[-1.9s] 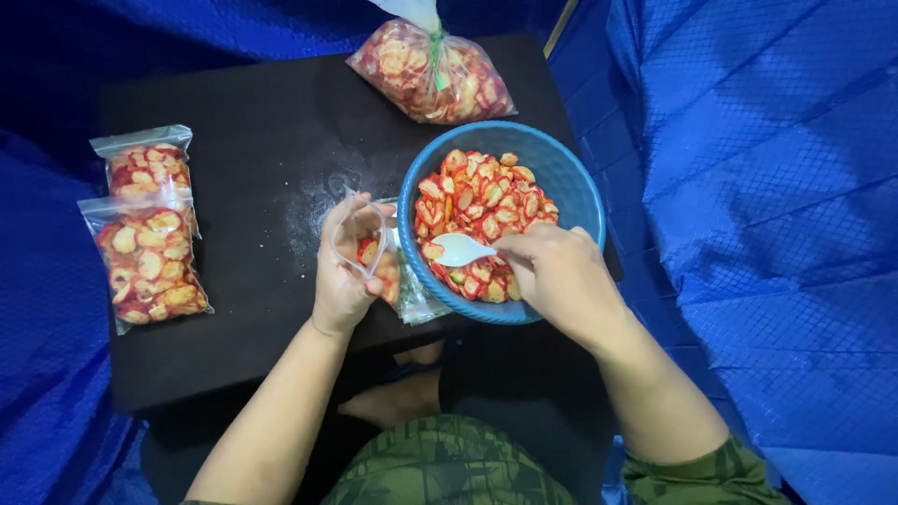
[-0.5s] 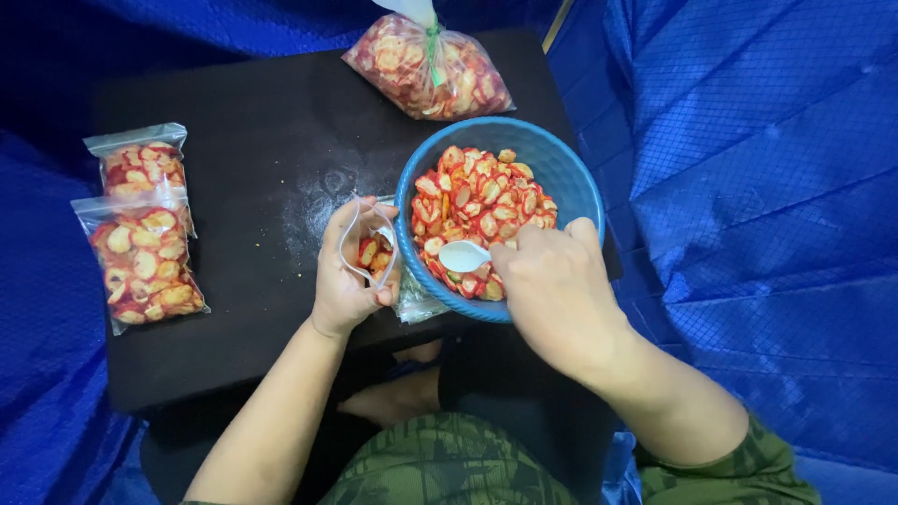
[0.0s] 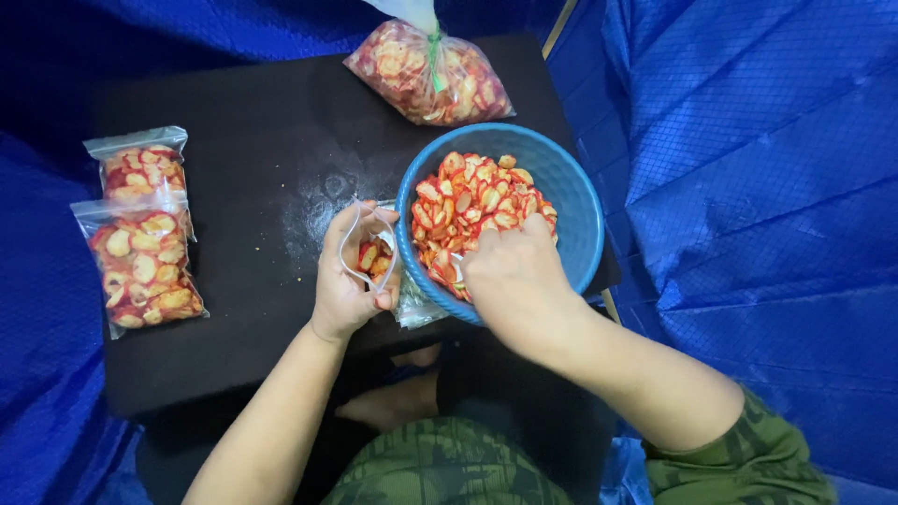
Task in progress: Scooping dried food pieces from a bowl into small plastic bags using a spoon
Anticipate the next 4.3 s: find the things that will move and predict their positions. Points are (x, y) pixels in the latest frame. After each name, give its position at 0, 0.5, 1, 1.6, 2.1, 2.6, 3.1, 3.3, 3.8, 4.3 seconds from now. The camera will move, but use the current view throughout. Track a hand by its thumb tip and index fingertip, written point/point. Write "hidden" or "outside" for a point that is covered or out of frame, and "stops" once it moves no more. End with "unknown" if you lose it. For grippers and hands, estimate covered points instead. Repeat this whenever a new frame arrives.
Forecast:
white plastic spoon: (460, 264) (492, 261) (402, 223) (479, 250) (481, 259) (418, 230) (483, 264) (474, 271) (462, 233) (459, 221)
right hand: (475, 261)/(480, 268) (535, 261)/(520, 262) (472, 230)/(443, 215) (513, 251)/(508, 257) (520, 259)/(508, 261) (484, 252)/(462, 227) (518, 264)/(498, 262) (505, 267)/(502, 275) (517, 241)/(496, 240) (517, 247)/(500, 226)

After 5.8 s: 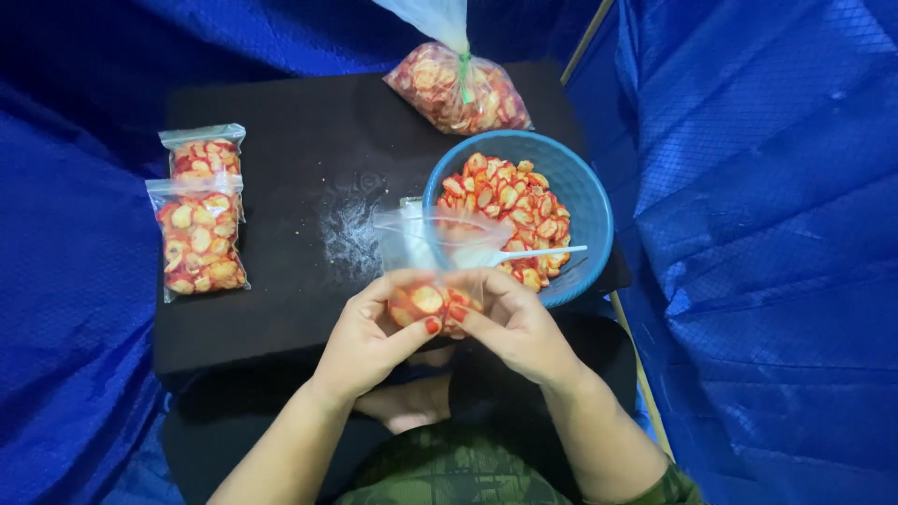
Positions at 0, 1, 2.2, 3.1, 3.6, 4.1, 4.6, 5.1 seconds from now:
white plastic spoon: (516, 255) (516, 255) (516, 255) (516, 255) (516, 255) (516, 255) (516, 255) (497, 259)
small clear zip bag, partly filled: (439, 278) (440, 277) (448, 292) (435, 289) (422, 291) (414, 282) (409, 274) (392, 244)
left hand: (440, 329)/(431, 279) (442, 319)/(436, 286) (443, 326)/(412, 291) (437, 317)/(439, 282) (409, 287)/(411, 274) (414, 301)/(415, 274) (448, 325)/(388, 222) (431, 274)/(381, 198)
right hand: (451, 313)/(444, 280) (449, 308)/(439, 284) (445, 299)/(447, 284) (439, 297)/(432, 291) (443, 295)/(436, 256) (432, 293)/(414, 266) (413, 269)/(407, 264) (509, 244)/(498, 211)

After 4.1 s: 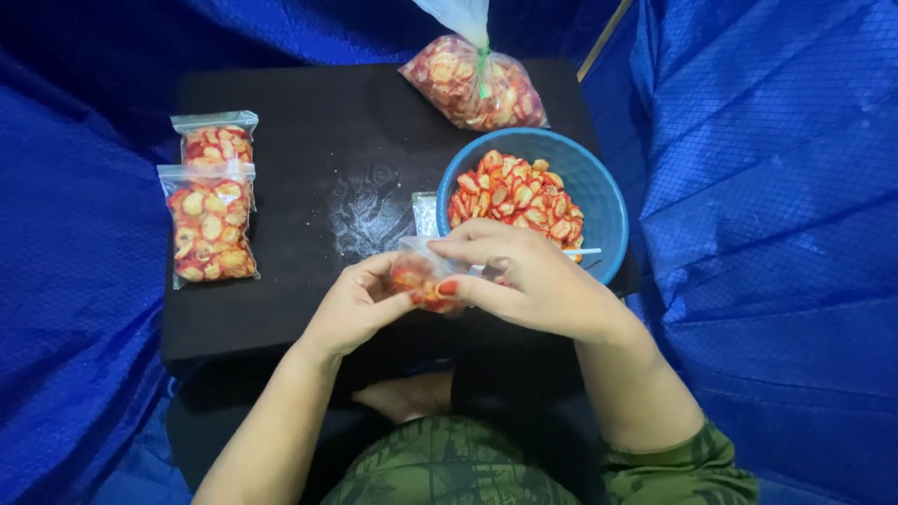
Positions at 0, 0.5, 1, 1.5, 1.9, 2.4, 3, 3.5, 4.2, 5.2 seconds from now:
white plastic spoon: (561, 252) (561, 252) (512, 256) (505, 264) (527, 257) (527, 244) (527, 252) (476, 212) (464, 213) (517, 254)
small clear zip bag, partly filled: (427, 276) (421, 267) (405, 237) (421, 241) (419, 246) (420, 243) (421, 246) (429, 245) (419, 248) (421, 243)
left hand: (424, 295)/(427, 268) (457, 321)/(401, 214) (443, 268)/(396, 190) (450, 317)/(419, 188) (450, 320)/(415, 192) (450, 326)/(419, 187) (451, 317)/(420, 190) (454, 307)/(428, 195) (446, 302)/(432, 197) (435, 322)/(432, 197)
right hand: (447, 288)/(429, 259) (428, 262)/(420, 257) (523, 242)/(514, 207) (539, 277)/(538, 255) (568, 280)/(548, 273) (554, 258)/(549, 270) (568, 270)/(546, 267) (510, 262)/(496, 222) (492, 252)/(476, 220) (551, 269)/(538, 265)

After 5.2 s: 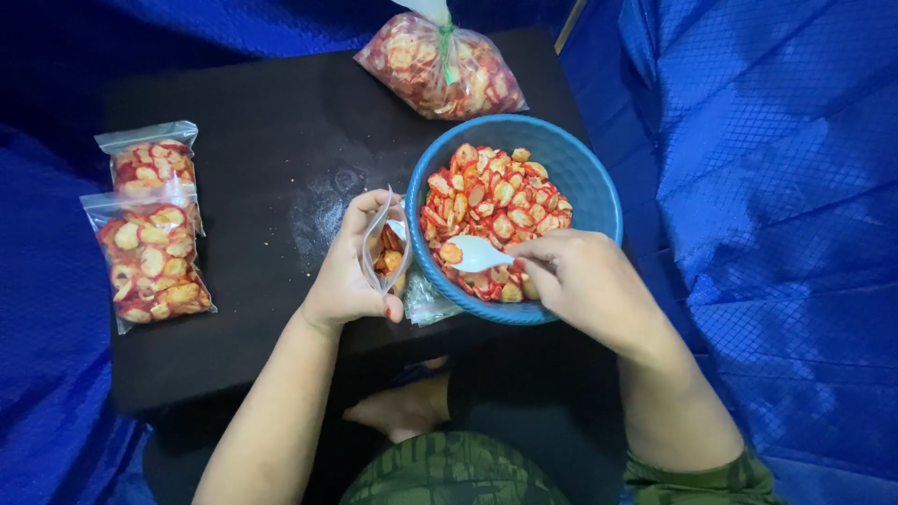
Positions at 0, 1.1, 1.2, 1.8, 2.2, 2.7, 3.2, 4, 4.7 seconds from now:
white plastic spoon: (488, 255) (491, 239) (495, 240) (559, 249) (535, 279) (546, 214) (573, 174) (541, 273) (555, 172)
small clear zip bag, partly filled: (387, 251) (385, 243) (386, 243) (387, 245) (390, 247) (392, 247) (399, 252) (389, 225) (381, 233)
left hand: (408, 335)/(397, 199) (404, 298)/(390, 194) (404, 301)/(396, 198) (399, 303)/(408, 202) (438, 296)/(419, 214) (424, 295)/(415, 232) (426, 270)/(420, 231) (418, 268)/(409, 217) (387, 292)/(413, 192)
right hand: (530, 265)/(516, 261) (550, 270)/(528, 240) (548, 272)/(530, 243) (610, 240)/(609, 256) (553, 280)/(550, 288) (567, 222)/(554, 219) (618, 188)/(603, 187) (571, 269)/(559, 276) (590, 188)/(572, 184)

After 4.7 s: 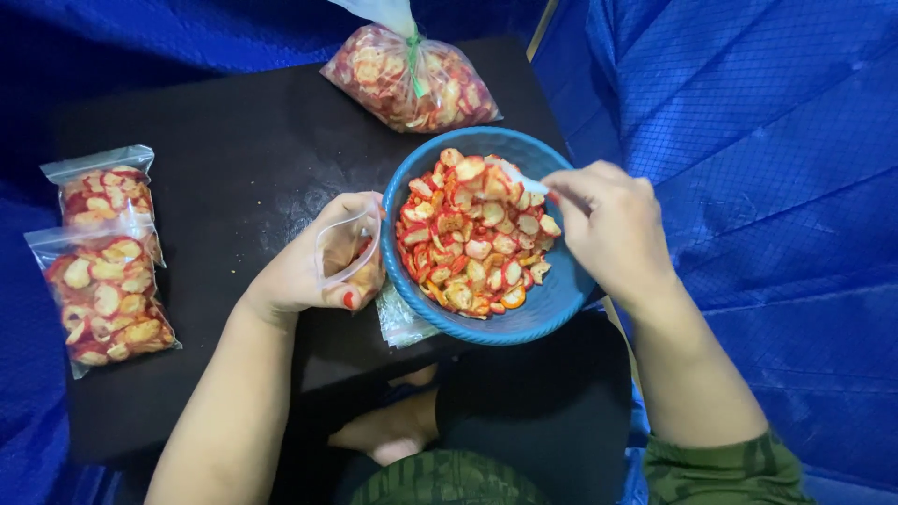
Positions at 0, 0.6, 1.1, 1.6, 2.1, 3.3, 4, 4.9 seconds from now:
white plastic spoon: (525, 182) (569, 247) (507, 276) (490, 182) (434, 206) (499, 283) (487, 263) (485, 267)
left hand: (360, 312)/(383, 209) (359, 304)/(392, 194) (359, 307)/(391, 202) (348, 311)/(390, 193) (352, 322)/(388, 206) (366, 315)/(393, 204) (364, 333)/(392, 218) (356, 318)/(392, 207)
right hand: (560, 197)/(542, 193) (606, 253)/(609, 266) (520, 268)/(506, 273) (523, 189)/(507, 187) (514, 231)/(483, 204) (546, 299)/(530, 276) (544, 253)/(529, 254) (532, 269)/(520, 256)

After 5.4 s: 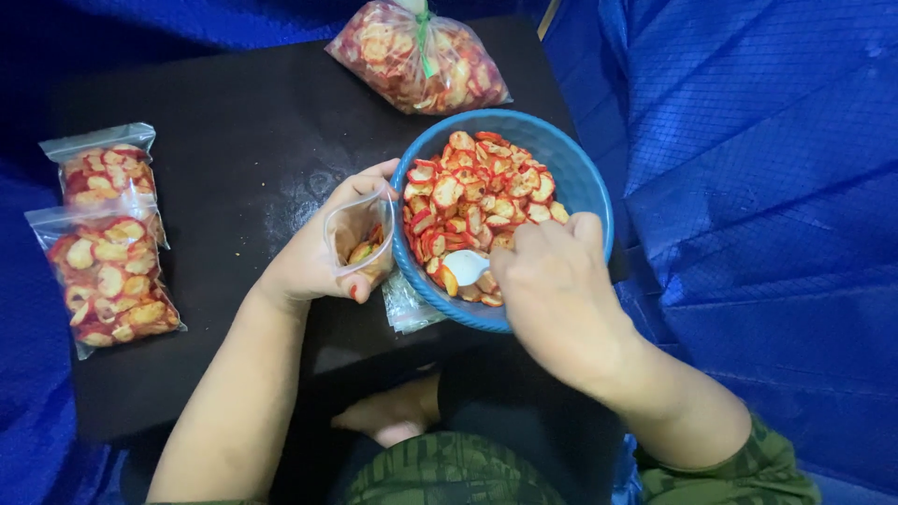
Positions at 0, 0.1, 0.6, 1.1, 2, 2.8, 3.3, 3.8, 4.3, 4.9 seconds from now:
white plastic spoon: (474, 265) (474, 276) (504, 267) (418, 235) (458, 236) (487, 251) (480, 265) stops
left hand: (361, 303)/(395, 191) (361, 302)/(393, 195) (338, 297)/(374, 186) (358, 317)/(400, 200) (324, 222)/(371, 174) (366, 261)/(389, 184) (382, 279)/(383, 189) (365, 240)/(378, 206) (380, 257)/(358, 237) (361, 277)/(393, 199)
right hand: (500, 268)/(503, 269) (499, 280)/(503, 280) (553, 257)/(535, 259) (506, 223)/(473, 214) (534, 247)/(519, 221) (532, 266)/(517, 243) (524, 270)/(514, 268) (520, 277)/(513, 269) (514, 278)/(508, 271) (514, 284)/(505, 274)

